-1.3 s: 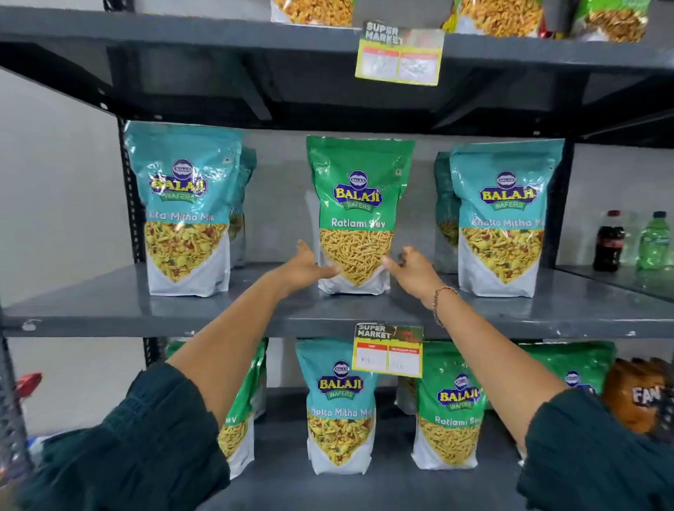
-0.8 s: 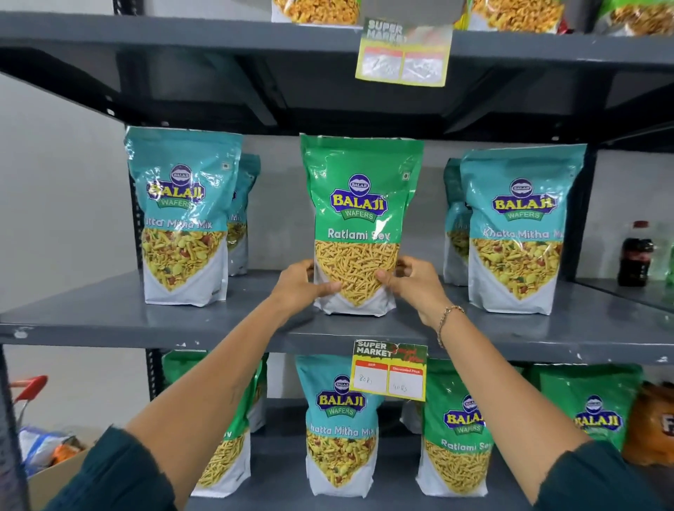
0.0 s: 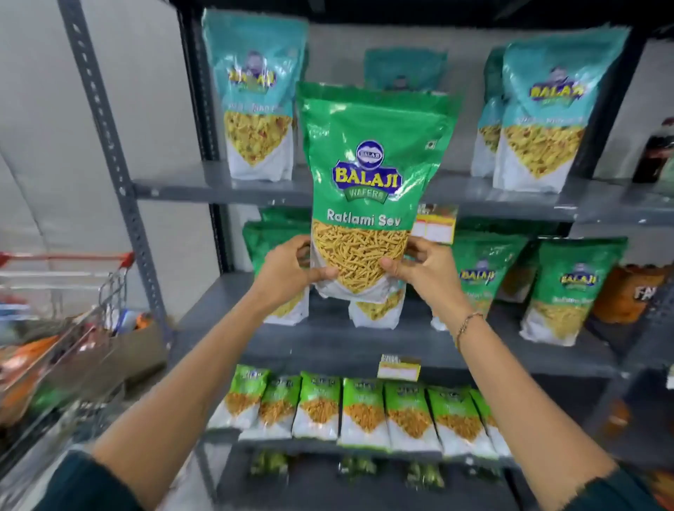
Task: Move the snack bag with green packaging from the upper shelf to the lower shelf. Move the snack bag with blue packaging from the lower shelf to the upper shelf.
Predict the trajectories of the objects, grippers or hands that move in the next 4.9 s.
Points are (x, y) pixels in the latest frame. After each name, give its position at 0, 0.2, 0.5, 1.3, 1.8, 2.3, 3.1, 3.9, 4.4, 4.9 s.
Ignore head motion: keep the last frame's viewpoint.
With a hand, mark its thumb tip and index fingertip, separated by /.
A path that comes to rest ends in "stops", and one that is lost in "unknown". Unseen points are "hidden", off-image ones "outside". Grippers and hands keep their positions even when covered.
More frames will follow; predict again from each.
green Balaji Ratlami Sev snack bag: (368, 196) (335, 245) (314, 281) (308, 282) stops
blue Balaji Khatta Mitha Mix snack bag: (377, 306) (377, 306) (377, 306) (377, 306) (377, 306) (377, 306) (395, 299) (412, 229) (415, 117) (407, 110)
left hand: (341, 275)/(325, 244) (318, 319)/(298, 288) (302, 338)/(282, 312) (299, 327)/(279, 309) (357, 331)/(356, 321) (368, 315)/(341, 295) (380, 332)/(366, 316) (391, 314)/(367, 295) (389, 205)/(374, 179) (388, 172)/(379, 158)
right hand: (378, 261)/(387, 242) (355, 306)/(362, 282) (329, 330)/(338, 312) (320, 323)/(328, 307) (378, 331)/(371, 329) (385, 309)/(403, 307) (407, 333)/(413, 318) (431, 311)/(437, 290) (431, 199)/(438, 182) (420, 169)/(425, 158)

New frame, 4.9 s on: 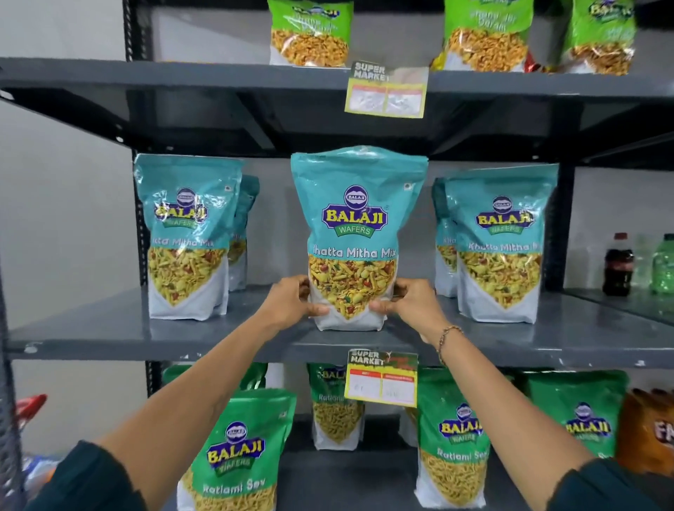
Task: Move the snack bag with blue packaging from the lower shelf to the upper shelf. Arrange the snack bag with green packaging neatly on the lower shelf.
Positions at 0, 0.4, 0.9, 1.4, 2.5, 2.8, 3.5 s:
green Balaji Ratlami Sev snack bag: (236, 467) (236, 467) (236, 467) (236, 467) (236, 467) (240, 455) (338, 421)
blue Balaji Khatta Mitha Mix snack bag: (355, 238) (351, 238) (351, 241) (351, 241) (347, 307) stops
left hand: (332, 311)/(323, 294) (332, 304)/(322, 292) (330, 303)/(326, 292) (331, 300)/(320, 286) (210, 499)/(178, 497) outside/(196, 495) (324, 483)/(306, 458)
right hand: (368, 307)/(373, 294) (364, 298)/(370, 289) (362, 297)/(370, 293) (376, 297)/(374, 296) outside outside/(276, 488) (356, 485)/(364, 460)

